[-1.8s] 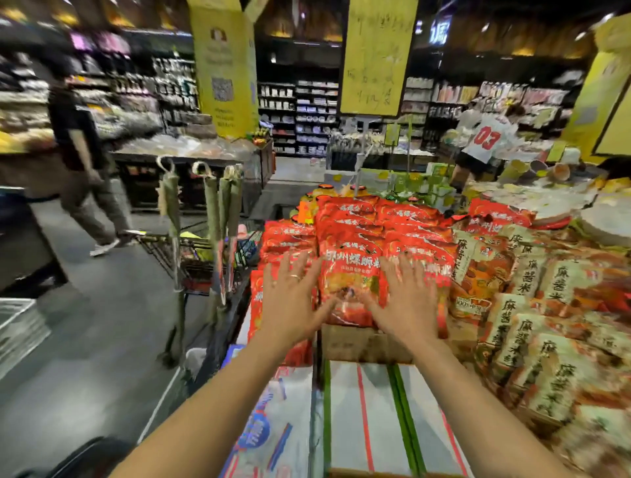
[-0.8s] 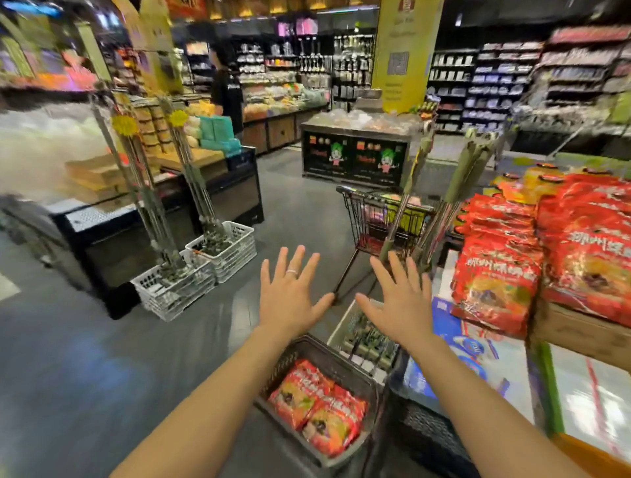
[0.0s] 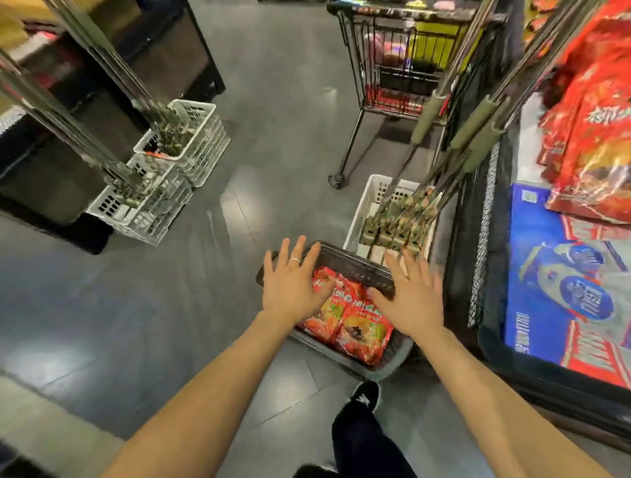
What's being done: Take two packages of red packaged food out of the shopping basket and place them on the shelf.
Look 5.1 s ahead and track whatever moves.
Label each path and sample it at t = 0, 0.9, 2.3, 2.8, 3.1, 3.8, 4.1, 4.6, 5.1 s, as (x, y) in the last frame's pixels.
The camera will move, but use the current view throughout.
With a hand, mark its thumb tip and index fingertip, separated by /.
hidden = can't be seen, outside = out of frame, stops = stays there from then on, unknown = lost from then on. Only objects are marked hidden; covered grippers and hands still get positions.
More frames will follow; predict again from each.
red noodle packet: (327, 306) (326, 300) (322, 259) (324, 79) outside outside outside outside outside
red noodle packet: (365, 330) (364, 319) (375, 281) (435, 93) outside hidden hidden outside outside
left hand: (334, 277)/(316, 238) (328, 297)/(321, 275) (320, 262)/(314, 233) (317, 95)/(287, 27) outside outside unknown
right hand: (368, 283)/(388, 250) (362, 321)/(383, 308) (365, 286)/(396, 266) (412, 119)/(505, 60) (546, 37)/outside unknown

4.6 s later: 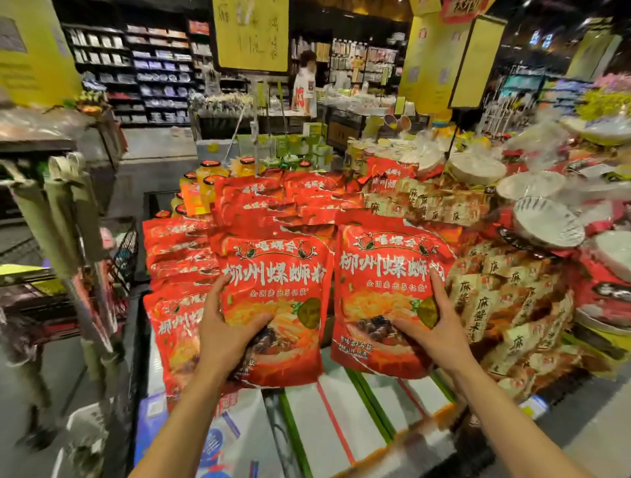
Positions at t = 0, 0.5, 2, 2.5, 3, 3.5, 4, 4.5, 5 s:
red noodle packet: (274, 307) (285, 327) (291, 333) stops
red noodle packet: (389, 296) (362, 305) (365, 307) (371, 306) stops
left hand: (271, 315)/(235, 273) (296, 332)/(260, 309) (326, 336)/(298, 307) (327, 320)/(290, 290) outside unknown
right hand: (393, 319)/(428, 266) (367, 318)/(381, 280) (356, 327)/(370, 288) (348, 302)/(354, 260) outside/(168, 390) unknown

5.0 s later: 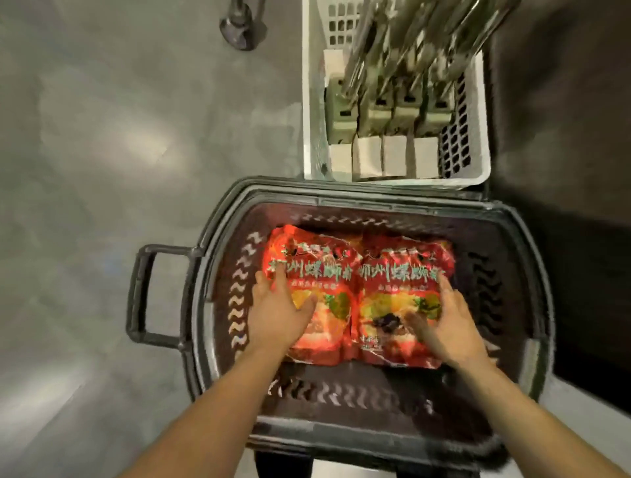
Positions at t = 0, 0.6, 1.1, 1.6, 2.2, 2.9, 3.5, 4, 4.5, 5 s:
red noodle packet: (312, 294) (312, 297) (314, 306) (233, 297) hidden hidden hidden hidden hidden hidden
red noodle packet: (402, 301) (396, 304) (397, 310) (457, 330) hidden hidden hidden hidden hidden hidden
left hand: (312, 295)/(275, 263) (322, 305)/(282, 269) (327, 315)/(290, 269) (257, 338)/(179, 197) unknown
right hand: (402, 306)/(441, 272) (376, 311)/(421, 276) (395, 317)/(421, 276) (480, 359)/(568, 248) unknown

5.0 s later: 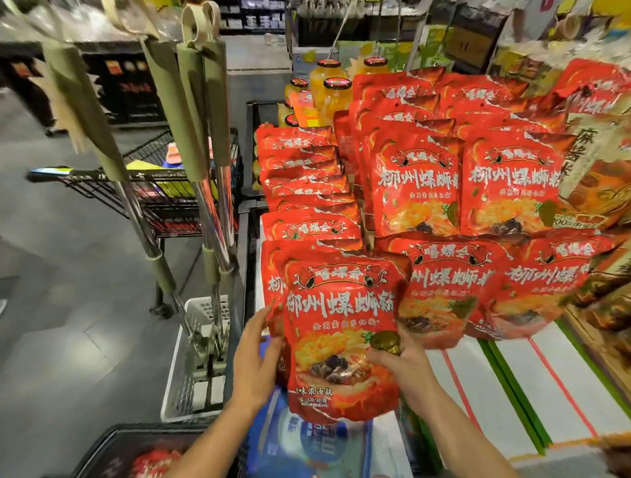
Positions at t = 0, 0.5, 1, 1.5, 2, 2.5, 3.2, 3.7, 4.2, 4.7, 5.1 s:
red noodle packet: (342, 335) (312, 336) (319, 316) (322, 324) (316, 331) stops
red noodle packet: (156, 465) (156, 465) (156, 465) (156, 465) (156, 465) (156, 465) (156, 465) (156, 465) outside outside outside
left hand: (280, 334)/(276, 302) (323, 403)/(307, 352) (322, 382)/(311, 327) (322, 396)/(304, 338) (250, 420)/(217, 358) outside outside outside outside outside outside
right hand: (361, 356)/(370, 322) (329, 398)/(344, 338) (326, 370)/(347, 326) (340, 378)/(355, 336) (289, 394)/(303, 329) outside outside outside outside outside outside

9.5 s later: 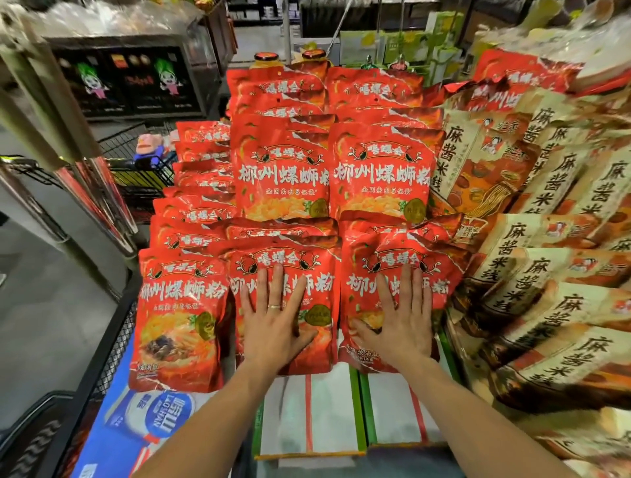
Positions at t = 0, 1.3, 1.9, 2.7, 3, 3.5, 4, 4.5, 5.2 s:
red noodle packet: (284, 307) (255, 315) stops
red noodle packet: (396, 298) hidden hidden hidden hidden hidden hidden hidden outside
red noodle packet: (85, 465) (85, 465) (85, 465) (85, 465) (85, 465) (94, 463) (91, 466) (14, 455) outside
red noodle packet: (135, 468) (135, 468) (135, 468) (135, 468) (135, 468) (146, 470) (134, 471) (77, 459) outside
right hand: (356, 317)/(385, 268) outside outside outside/(72, 449) outside/(135, 464) (139, 472)/(161, 474) (119, 474)/(138, 468) (53, 474)/(81, 463) outside

